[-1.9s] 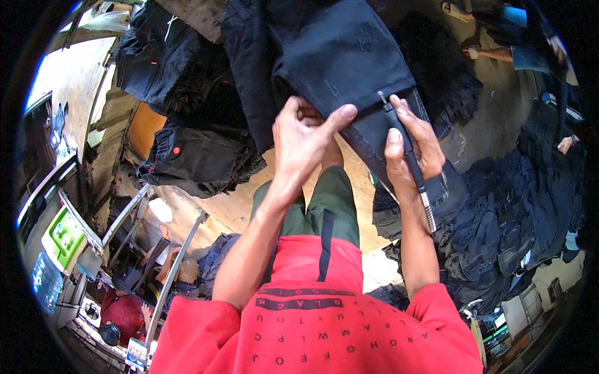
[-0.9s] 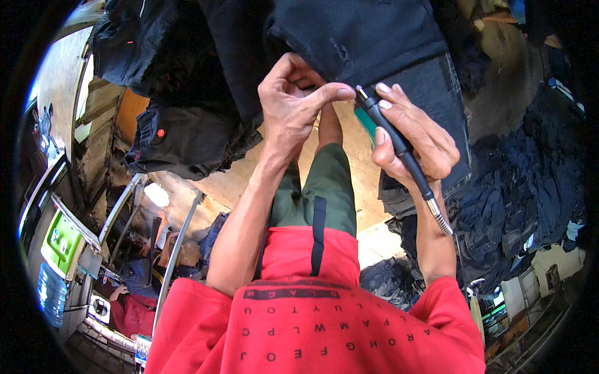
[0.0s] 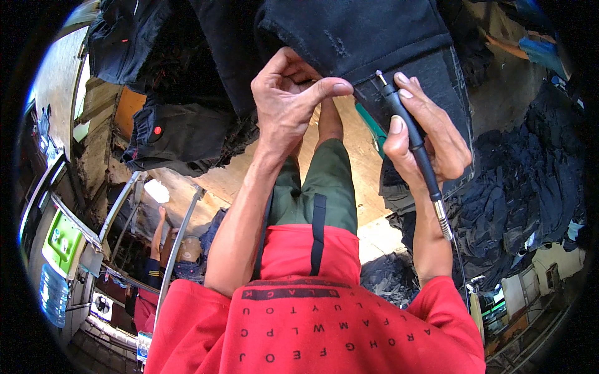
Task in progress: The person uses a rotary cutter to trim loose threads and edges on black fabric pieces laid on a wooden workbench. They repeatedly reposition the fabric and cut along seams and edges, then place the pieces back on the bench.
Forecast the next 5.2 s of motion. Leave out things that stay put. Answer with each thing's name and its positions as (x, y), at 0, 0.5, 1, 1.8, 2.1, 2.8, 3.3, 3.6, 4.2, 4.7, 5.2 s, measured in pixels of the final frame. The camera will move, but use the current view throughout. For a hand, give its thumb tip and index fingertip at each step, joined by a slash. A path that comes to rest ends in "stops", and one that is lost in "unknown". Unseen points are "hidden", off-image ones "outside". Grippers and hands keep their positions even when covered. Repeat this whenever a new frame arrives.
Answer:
black pen-shaped rotary tool: (415, 142) (425, 138) (417, 138) (429, 132) (433, 130) (445, 127) (450, 125) (444, 126) (430, 131) (416, 137) (419, 136)
left hand: (347, 84)/(325, 63) (331, 81)/(324, 62) (330, 82)/(322, 62) (325, 80)/(320, 63) (324, 79)/(320, 63) (325, 82)/(320, 63) (327, 83)/(320, 64) (325, 82)/(320, 64) (329, 83)/(323, 62) stops
right hand: (399, 114)/(405, 90) (410, 111)/(413, 88) (399, 112)/(403, 88) (414, 106)/(419, 83) (419, 105)/(424, 80) (431, 99)/(442, 74) (437, 95)/(451, 71) (431, 99)/(440, 75) (421, 111)/(422, 80) (403, 118)/(402, 90) (410, 115)/(409, 88)

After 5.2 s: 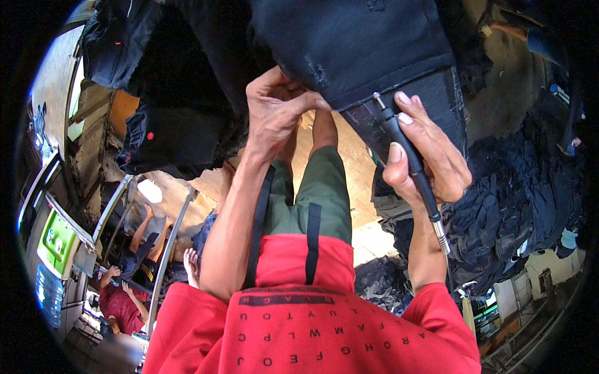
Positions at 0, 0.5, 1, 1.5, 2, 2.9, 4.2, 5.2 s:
black pen-shaped rotary tool: (412, 163) (487, 139) (458, 102) (471, 158) (495, 221) (444, 150) (411, 132) (420, 132)
black denim shorts: (337, 39) outside (354, 1) (378, 52) (452, 189) (390, 44) (384, 26) (386, 31)
left hand: (323, 97)/(317, 75) (208, 90)/(154, 66) outside outside (442, 173)/(440, 158) (371, 73)/(339, 25) (332, 79)/outside (341, 87)/(305, 3)
right hand: (404, 139)/(406, 112) (489, 88)/(478, 75) (433, 50)/(456, 41) (459, 106)/(474, 99) (498, 194)/(503, 192) (405, 119)/(447, 102) (385, 103)/(384, 69) (391, 105)/(393, 70)

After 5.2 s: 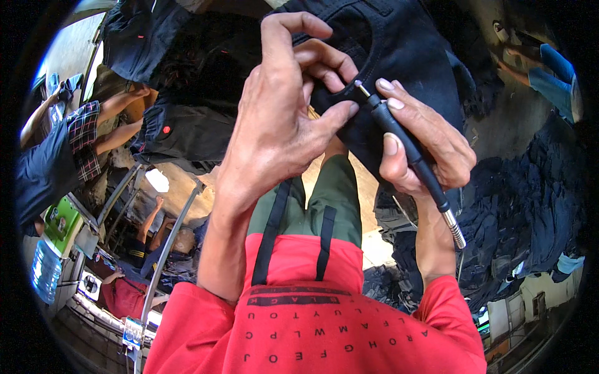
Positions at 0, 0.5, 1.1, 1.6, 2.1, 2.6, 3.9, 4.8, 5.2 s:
black pen-shaped rotary tool: (412, 152) (413, 139) (418, 132) (424, 131) (426, 124) (463, 146) (379, 166) (463, 131) (422, 146)
black denim shorts: (393, 61) (394, 49) (397, 44) (404, 46) (399, 46) (402, 65) (379, 28) (365, 28) (353, 17)
left hand: (349, 107)/(325, 33) (348, 102)/(316, 26) (352, 103)/(313, 25) (355, 108)/(315, 28) (356, 112)/(327, 34) (354, 96)/(291, 16) (320, 72)/(330, 37) outside (315, 11)/outside
right hand: (390, 127)/(394, 98) (390, 115)/(396, 85) (395, 112)/(403, 80) (402, 111)/(412, 79) (396, 104)/(416, 77) (447, 134)/(451, 96) (368, 134)/(382, 123) (440, 86)/(462, 78) (395, 108)/(397, 85)

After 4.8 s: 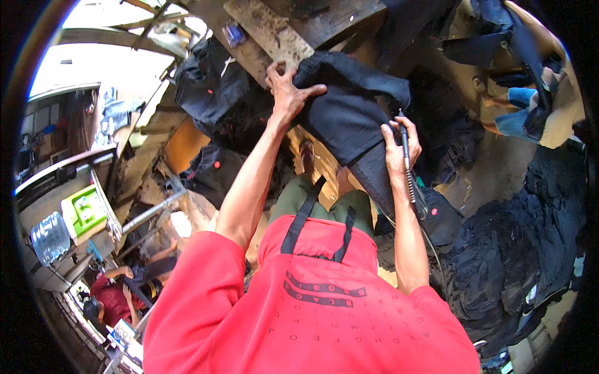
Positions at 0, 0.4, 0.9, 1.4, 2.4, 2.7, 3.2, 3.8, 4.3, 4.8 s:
black pen-shaped rotary tool: (405, 150) (368, 150) (331, 137) (329, 137) (334, 142) (334, 136) (337, 139) (337, 135) (341, 141) (359, 150)
black denim shorts: (346, 105) (338, 99) (332, 91) (328, 94) hidden hidden (334, 103) (333, 104) (337, 105) (344, 112)
left hand: (324, 89)/(298, 69) (321, 97)/(303, 65) stops
right hand: (385, 127)/(398, 119) (353, 135)/(354, 126) (323, 129)/(321, 117) (320, 128)/(317, 115) (327, 136)/(324, 123) (326, 129)/(325, 116) (330, 133)/(327, 118) (330, 129)/(329, 115) (334, 134)/(332, 120) (349, 144)/(349, 131)

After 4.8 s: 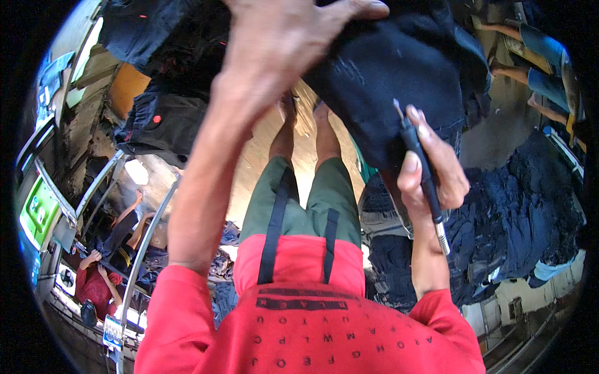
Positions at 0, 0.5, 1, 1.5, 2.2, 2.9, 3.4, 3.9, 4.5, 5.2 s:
black pen-shaped rotary tool: (421, 166) (406, 159) (403, 156) (409, 162) (406, 148) (404, 160) (401, 164) (402, 172) (468, 139) (442, 178)
black denim shorts: (398, 70) (396, 56) (397, 61) (396, 64) (394, 58) (393, 64) (393, 67) (393, 70) (383, 26) (375, 41)
left hand: (371, 11)/outside outside stops
right hand: (402, 143)/(409, 119) (385, 130)/(392, 107) (384, 129)/(388, 107) (390, 138)/(397, 115) (388, 120)/(398, 97) (393, 131)/(399, 106) (387, 140)/(396, 118) (387, 148)/(393, 125) (450, 102)/(469, 96) (436, 148)/(447, 129)

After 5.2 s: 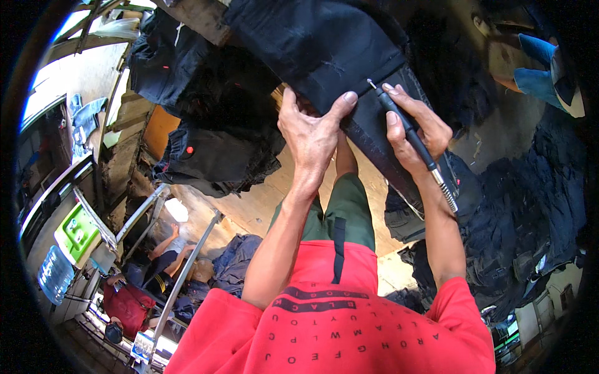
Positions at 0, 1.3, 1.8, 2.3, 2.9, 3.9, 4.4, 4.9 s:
black pen-shaped rotary tool: (410, 134) (384, 148) (386, 148) (402, 140) (394, 148) (388, 147) (393, 143) (400, 139)
black denim shorts: (318, 47) (332, 64) (332, 66) (319, 44) (316, 52) (335, 62) (334, 62) (323, 65)
left hand: (351, 98)/(322, 81) (338, 110)/(315, 86) (338, 111)/(314, 85) (331, 112)/(317, 125) (323, 120)/(320, 119) (326, 121)/(322, 114) (324, 122)/(321, 113) (322, 120)/(318, 112)
right hand: (393, 109)/(395, 89) (368, 129)/(368, 112) (369, 130)/(371, 111) (385, 121)/(388, 103) (377, 130)/(378, 112) (375, 131)/(374, 111) (380, 128)/(380, 106) (387, 124)/(389, 103)

